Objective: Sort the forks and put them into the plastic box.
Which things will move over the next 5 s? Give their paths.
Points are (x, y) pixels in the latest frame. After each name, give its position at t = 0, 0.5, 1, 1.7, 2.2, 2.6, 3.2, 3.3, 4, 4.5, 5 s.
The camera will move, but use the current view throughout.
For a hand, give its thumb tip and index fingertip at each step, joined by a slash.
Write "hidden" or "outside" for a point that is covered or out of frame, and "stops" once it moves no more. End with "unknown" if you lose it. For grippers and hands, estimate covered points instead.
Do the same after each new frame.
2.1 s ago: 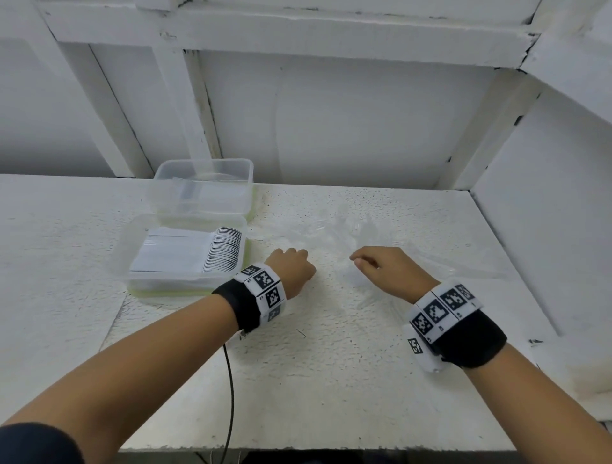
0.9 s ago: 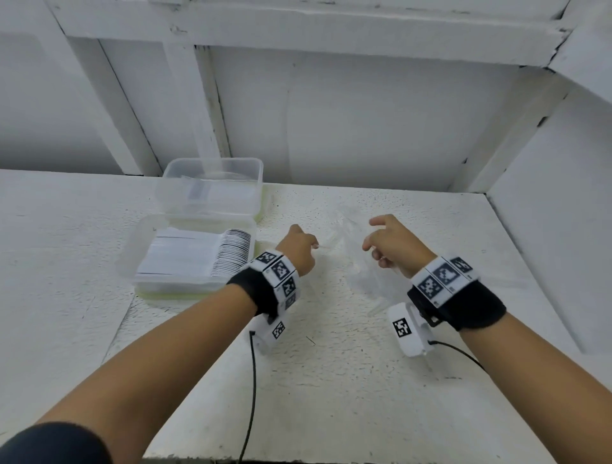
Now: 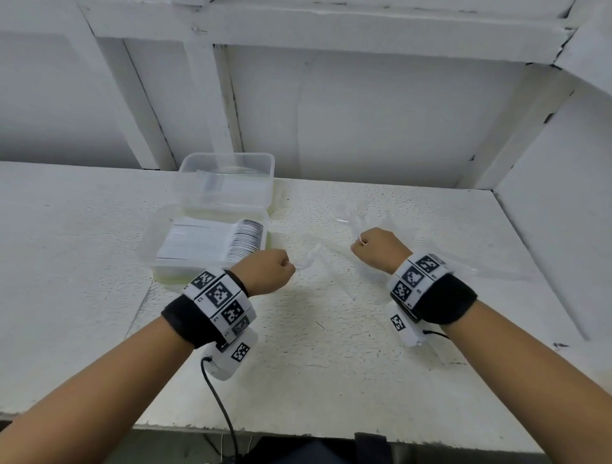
bunch of clear plastic forks: (304, 261) (298, 252) (328, 252) (299, 272) (283, 268) (273, 268) (252, 273) (256, 277) (301, 276) (308, 273) (311, 274)
left hand: (290, 262)/(283, 274) (291, 256)/(293, 264) (330, 262)/(316, 267) (299, 272)/(303, 282) (286, 264)/(300, 269) (279, 258)/(285, 270) (271, 284)/(268, 288) (278, 289)/(266, 295) (300, 262)/(313, 280) (313, 265)/(318, 291) (319, 277)/(310, 301)
right hand: (356, 244)/(367, 252) (350, 237)/(340, 240) (411, 282)/(404, 269) (369, 266)/(365, 253) (345, 225)/(352, 228) (353, 198)/(354, 196) (329, 269)/(328, 244) (316, 286)/(312, 265) (319, 238)/(314, 254) (321, 243)/(319, 258) (315, 238)/(319, 241)

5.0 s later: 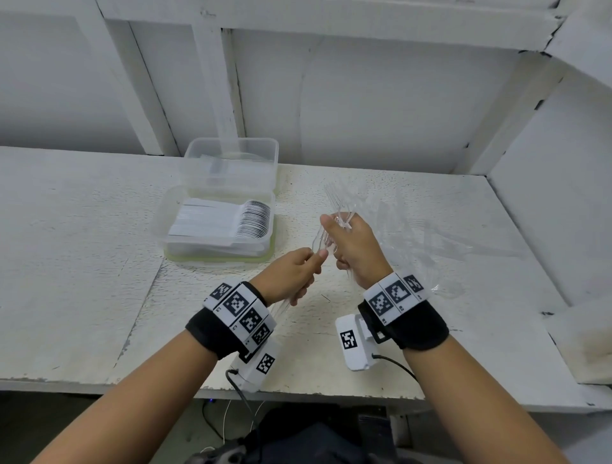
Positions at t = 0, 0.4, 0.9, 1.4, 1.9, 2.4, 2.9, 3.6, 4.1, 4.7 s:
bunch of clear plastic forks: (319, 247) (320, 245) (309, 252) (307, 253) (302, 248) (303, 251) (299, 254) (289, 255) (294, 252) (297, 241)
left hand: (327, 249)/(319, 272) (324, 250)/(317, 272) (311, 250)/(314, 258) (314, 252)/(317, 260) (311, 237)/(313, 240) (306, 239)/(314, 244) (304, 238)/(308, 241) (292, 240)/(295, 244) (298, 242)/(303, 243) (297, 234)/(306, 245)
right hand: (323, 212)/(326, 217) (323, 215)/(320, 215) (320, 210)/(310, 206) (316, 201)/(314, 208) (322, 221)/(329, 236) (313, 223)/(307, 237) (326, 224)/(320, 237) (326, 211)/(322, 210) (321, 215)/(317, 219) (309, 218)/(307, 222)

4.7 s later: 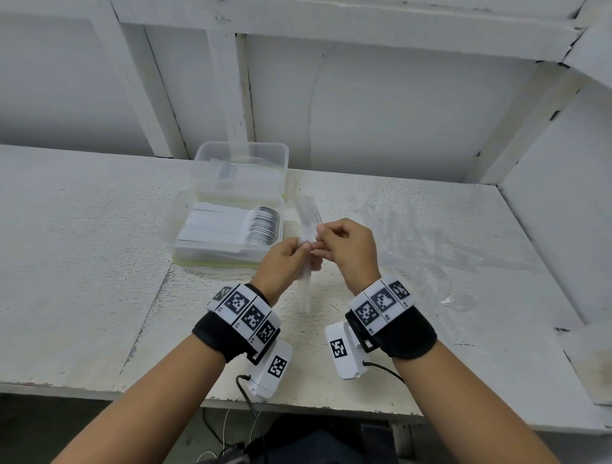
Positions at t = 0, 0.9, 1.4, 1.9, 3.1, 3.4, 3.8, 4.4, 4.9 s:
bunch of clear plastic forks: (307, 249) (295, 222) (241, 158) (229, 168) (239, 165) hidden hidden hidden hidden
bunch of clear plastic forks: hidden hidden hidden hidden hidden hidden hidden (396, 243) (321, 254)
left hand: (308, 242)/(316, 253) (270, 228)/(275, 220) (194, 155)/(195, 150) (197, 158)/(195, 162) (205, 130)/(208, 136) (294, 157)/(299, 161) (371, 228)/(366, 227) (362, 251)/(365, 245) (313, 266)/(320, 263)
right hand: (320, 227)/(318, 231) (305, 220)/(302, 213) (281, 154)/(279, 154) (258, 172)/(255, 172) (279, 157)/(282, 163) (352, 212)/(353, 216) (413, 270)/(413, 261) (426, 283)/(424, 277) (408, 254)/(421, 265)

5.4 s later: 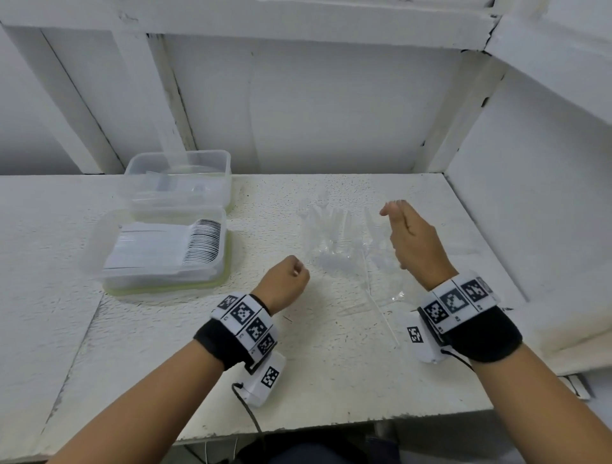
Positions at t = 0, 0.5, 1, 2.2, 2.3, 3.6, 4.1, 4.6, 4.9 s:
bunch of clear plastic forks: (301, 266) (335, 256) (281, 248) (356, 272) (365, 280) (247, 230) (252, 235) (267, 254) (265, 270)
left hand: (307, 267)/(306, 273) (351, 266)/(332, 275) (285, 247)/(281, 261) (372, 285)/(358, 270) (380, 300)/(365, 285) (262, 255)/(261, 258) (272, 260)/(270, 263) (279, 264)/(282, 277) (264, 270)/(277, 266)
right hand: (390, 204)/(381, 219) (402, 273)/(396, 284) (364, 280)/(390, 292) (411, 264)/(417, 276) (419, 268)/(423, 276) (360, 266)/(361, 270) (304, 246)/(299, 263) (312, 224)/(309, 228) (280, 244)/(283, 251)

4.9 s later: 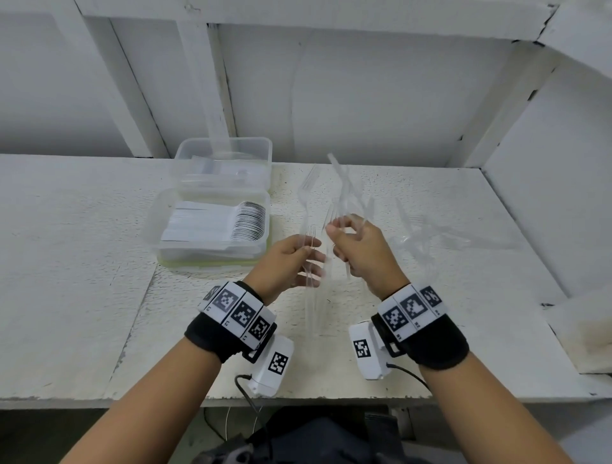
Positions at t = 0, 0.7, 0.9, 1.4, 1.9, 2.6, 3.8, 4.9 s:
bunch of clear plastic forks: (311, 249) (327, 257) (332, 245) (328, 245) (335, 238) (344, 245) (319, 242) (324, 232)
left hand: (310, 249)/(322, 245) (309, 246)/(323, 237) (318, 231)/(331, 243) (329, 238)/(331, 269) (331, 247)/(331, 265) (339, 249)/(345, 265) (325, 230)/(334, 233) (323, 229)/(337, 235)
right hand: (329, 223)/(331, 230) (334, 226)/(341, 234) (349, 204)/(353, 212) (344, 204)/(351, 204) (361, 190)/(360, 193) (343, 207)/(351, 213) (333, 225)/(336, 219) (327, 233)/(321, 227)

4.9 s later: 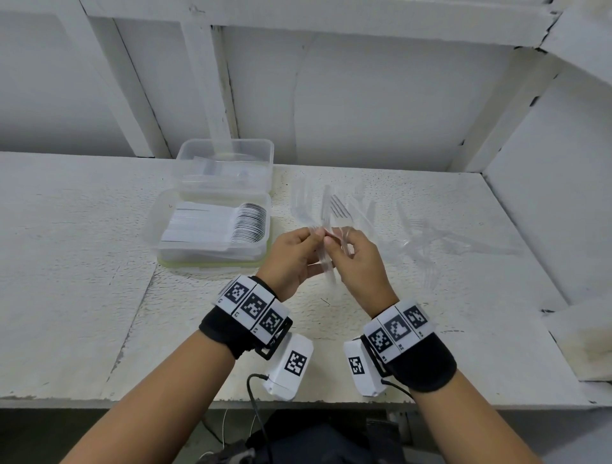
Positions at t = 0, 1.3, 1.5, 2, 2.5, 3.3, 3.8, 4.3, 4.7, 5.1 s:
bunch of clear plastic forks: (325, 234) (328, 266) (324, 269) (319, 258) (320, 257) (297, 242) (271, 212) (220, 148) (209, 162) (210, 165)
left hand: (324, 231)/(338, 238) (333, 256)/(346, 262) (333, 259)/(347, 266) (330, 256)/(336, 257) (328, 252)/(337, 253) (293, 252)/(298, 243) (267, 223)/(272, 210) (177, 138)/(175, 139) (176, 151)/(181, 152) (178, 150)/(183, 152)
right hand: (328, 236)/(322, 229) (329, 229)/(334, 225) (328, 230)/(343, 229) (360, 215)/(350, 221) (327, 224)/(327, 244) (307, 249)/(298, 230) (281, 217)/(270, 210) (251, 137)/(246, 135) (242, 161)/(234, 162) (235, 165)/(238, 170)

